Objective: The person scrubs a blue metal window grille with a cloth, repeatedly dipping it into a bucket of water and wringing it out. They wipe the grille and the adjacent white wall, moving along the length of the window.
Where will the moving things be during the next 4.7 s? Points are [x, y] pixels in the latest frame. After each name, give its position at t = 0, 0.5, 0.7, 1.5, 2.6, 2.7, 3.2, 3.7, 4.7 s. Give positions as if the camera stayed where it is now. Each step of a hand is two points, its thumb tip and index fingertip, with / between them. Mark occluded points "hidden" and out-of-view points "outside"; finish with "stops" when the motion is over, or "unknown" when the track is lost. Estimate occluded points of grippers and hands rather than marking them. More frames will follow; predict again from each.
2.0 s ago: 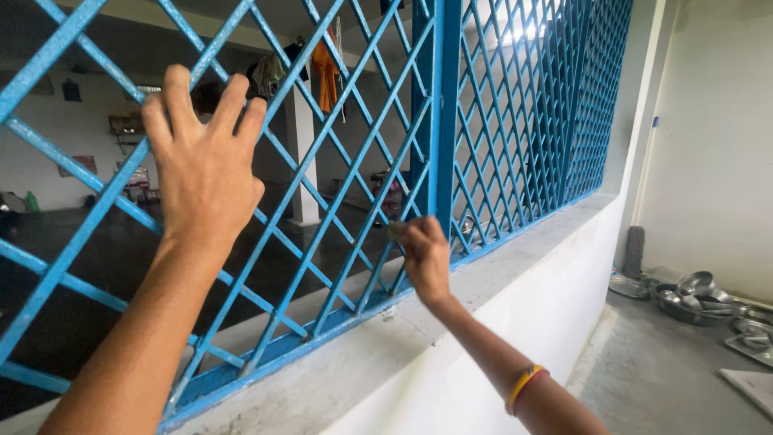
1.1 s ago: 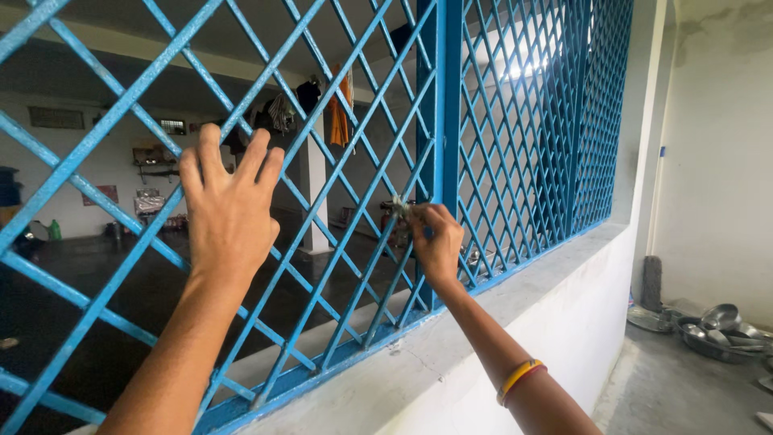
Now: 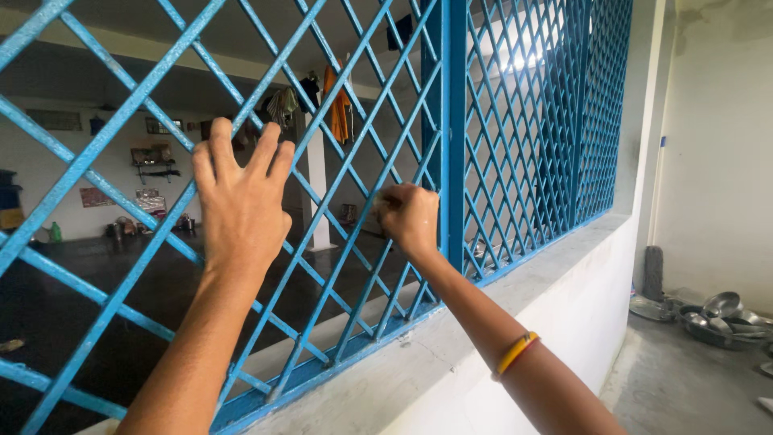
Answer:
small green scrub pad: [380, 205] [380, 213] [374, 243] [369, 286] [414, 251] [442, 238] [415, 308] [431, 276] [455, 263]
left hand: [277, 216]/[284, 143] [272, 211]/[284, 140] [272, 214]/[281, 140] [255, 209]/[273, 141] [286, 273]/[278, 215] [347, 289]/[352, 236] [392, 320]/[378, 273] [374, 347]/[390, 290] [371, 330]/[382, 292]
right hand: [381, 204]/[381, 195] [380, 219]/[389, 213] [373, 247]/[380, 242] [357, 288]/[361, 279] [423, 257]/[426, 238] [448, 230]/[449, 222] [423, 319]/[413, 312] [436, 277]/[430, 272] [456, 266]/[455, 265]

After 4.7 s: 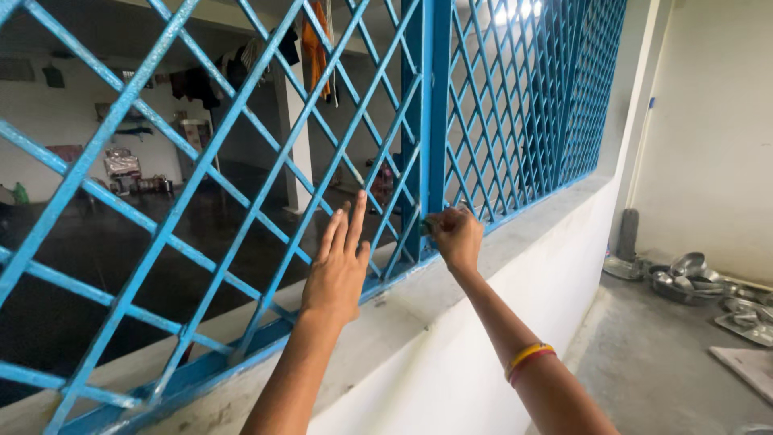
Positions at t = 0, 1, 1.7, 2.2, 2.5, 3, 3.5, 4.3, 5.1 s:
small green scrub pad: [429, 227] [420, 251] [407, 277] [416, 263] [410, 278] [407, 286] [407, 278] [413, 268] [419, 284]
left hand: [343, 290]/[355, 253] [348, 282]/[357, 248] [350, 287]/[358, 252] [350, 286]/[356, 249] [347, 286]/[354, 251] [351, 287]/[355, 254] [348, 288]/[354, 255] [328, 305]/[344, 286] [327, 309]/[342, 289]
right hand: [430, 231]/[429, 230] [419, 256]/[424, 255] [415, 276]/[407, 269] [420, 270]/[413, 264] [419, 276]/[404, 272] [425, 286]/[396, 277] [427, 286]/[393, 273] [415, 274]/[412, 263] [425, 278]/[395, 267]

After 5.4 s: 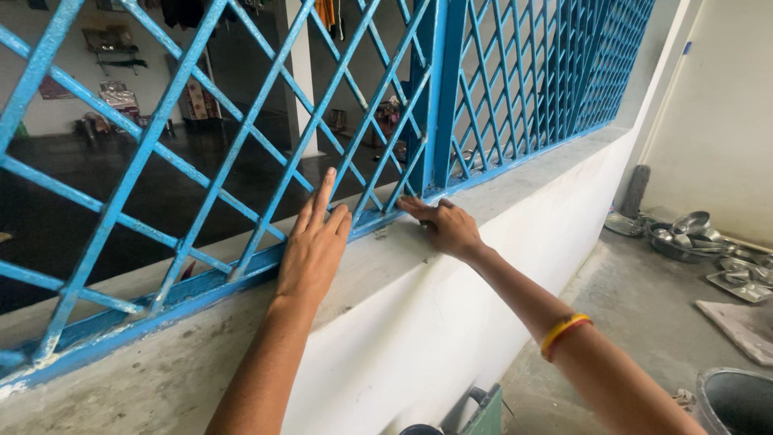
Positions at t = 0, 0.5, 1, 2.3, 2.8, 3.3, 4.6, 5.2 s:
small green scrub pad: [426, 225] [416, 209] [414, 211] [289, 266] [293, 259] [318, 250] [217, 281] [170, 302]
left hand: [329, 233]/[343, 213] [332, 232]/[346, 214] [332, 233]/[345, 216] [182, 336]/[220, 279] [179, 351]/[220, 293] [183, 335]/[211, 293] [97, 345]/[104, 312] outside
right hand: [428, 227]/[401, 208] [423, 212]/[410, 197] [414, 204]/[412, 200] [304, 265]/[293, 256] [302, 254]/[300, 254] [322, 239]/[315, 246] [221, 274]/[220, 275] [173, 300]/[163, 294]

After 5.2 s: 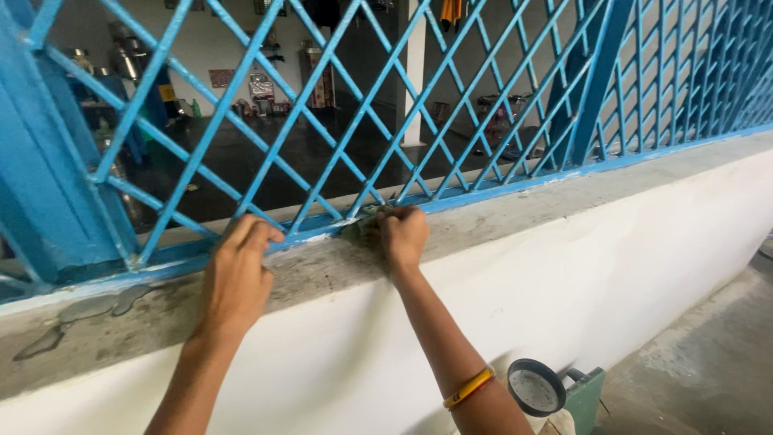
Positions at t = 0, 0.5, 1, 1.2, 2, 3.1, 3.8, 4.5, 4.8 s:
small green scrub pad: [367, 225] [247, 249] [135, 278] [216, 235] [163, 261] [460, 312] [541, 371] stops
left hand: [252, 263]/[273, 237] [74, 272]/[69, 253] [84, 279]/[74, 256] [97, 278]/[100, 254] [86, 282]/[84, 257] [414, 377]/[425, 371] outside outside outside/[486, 434]
right hand: [379, 219]/[373, 215] [262, 238]/[256, 232] [147, 261]/[152, 254] [223, 230]/[217, 219] [189, 255]/[155, 248] [456, 314]/[448, 305] [520, 414]/[511, 410] outside outside

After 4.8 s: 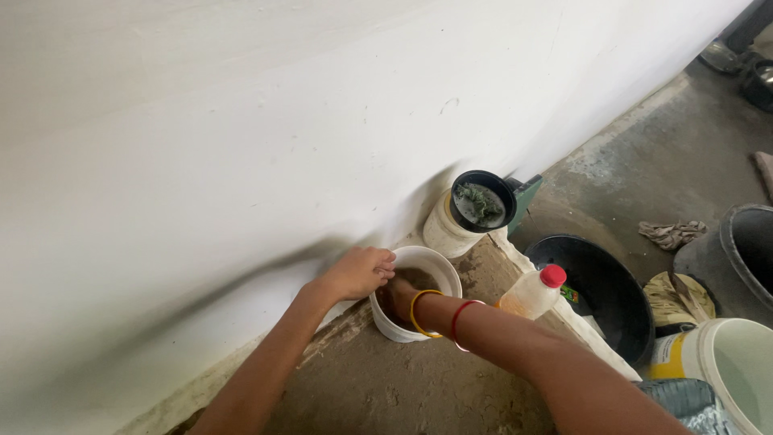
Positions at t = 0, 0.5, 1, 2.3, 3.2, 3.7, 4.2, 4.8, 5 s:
grey-brown cloth: hidden [408, 280] hidden [411, 260] [409, 270] [414, 294] [417, 268] [417, 260] [420, 252]
left hand: [384, 274]/[393, 267] [381, 284]/[385, 265] [395, 278]/[409, 266] [395, 241]/[412, 219] [432, 295]/[426, 260] [414, 286]/[405, 268] [405, 268]/[406, 249] [433, 296]/[437, 280] [435, 288]/[417, 262]
right hand: [396, 326]/[397, 314] [415, 294]/[405, 257] [400, 319]/[393, 310] [410, 297]/[413, 267] [453, 273]/[420, 251] [423, 259]/[420, 244] [422, 269]/[425, 259] [420, 259]/[417, 236] [430, 247]/[432, 240]

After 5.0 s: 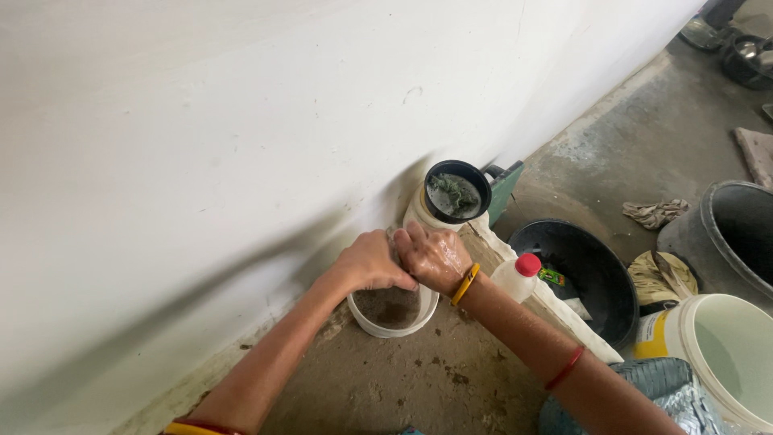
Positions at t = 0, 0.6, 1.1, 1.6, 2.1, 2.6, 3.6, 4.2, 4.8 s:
grey-brown cloth: [395, 251] [395, 247] [395, 245] [423, 209] [499, 155] [617, 226] outside [745, 371] [729, 359]
small white plastic bucket: [393, 298] [393, 298] [393, 298] [376, 314] outside [699, 296] [762, 425] [665, 418] [717, 423]
left hand: [411, 289]/[392, 261] [397, 258]/[386, 248] [383, 275]/[380, 245] [423, 244]/[413, 232] [527, 218]/[522, 178] [660, 227]/[639, 220] outside outside/[745, 385] [753, 386]/[730, 374]
right hand: [406, 245]/[408, 237] [398, 236]/[401, 223] [401, 301]/[401, 215] [403, 356]/[405, 339] [507, 413]/[519, 359] [723, 265]/[691, 257] [762, 434]/outside outside [674, 428]/[689, 423]

